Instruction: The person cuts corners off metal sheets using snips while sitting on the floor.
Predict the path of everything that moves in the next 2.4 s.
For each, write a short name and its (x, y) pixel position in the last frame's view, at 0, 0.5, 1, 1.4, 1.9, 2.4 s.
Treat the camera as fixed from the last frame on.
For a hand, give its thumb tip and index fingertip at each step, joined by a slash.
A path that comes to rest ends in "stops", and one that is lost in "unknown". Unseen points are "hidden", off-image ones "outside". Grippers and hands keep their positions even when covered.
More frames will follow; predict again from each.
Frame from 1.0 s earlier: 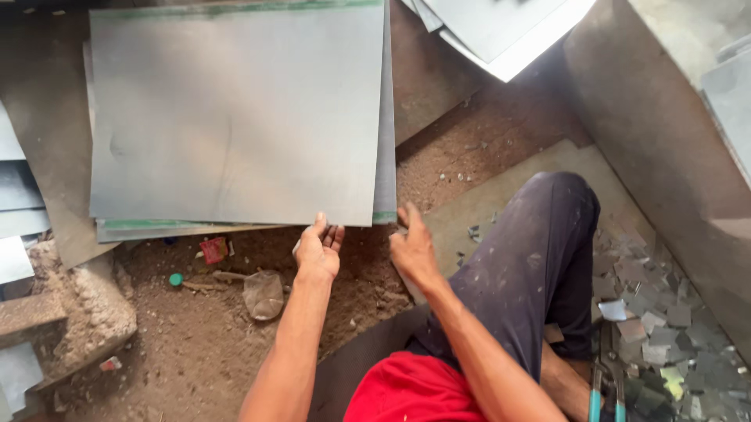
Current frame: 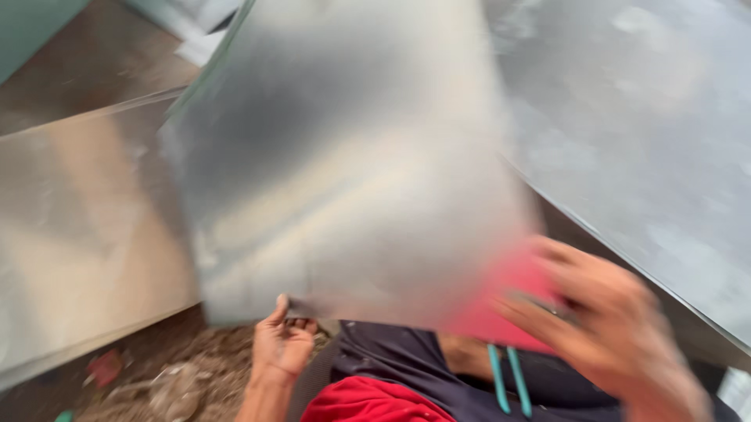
metal sheet with green edge stripe: (358, 158) (667, 178) (698, 167) (520, 61) stops
left hand: (280, 296)/(289, 296) (541, 207)/(527, 237) (606, 186)/(583, 192) (575, 154)/(561, 160) (274, 260)/(292, 260) (273, 264)/(290, 269)
right hand: (517, 307)/(513, 274) outside outside (740, 269)/(748, 252) (324, 266)/(322, 240) (314, 271)/(319, 246)

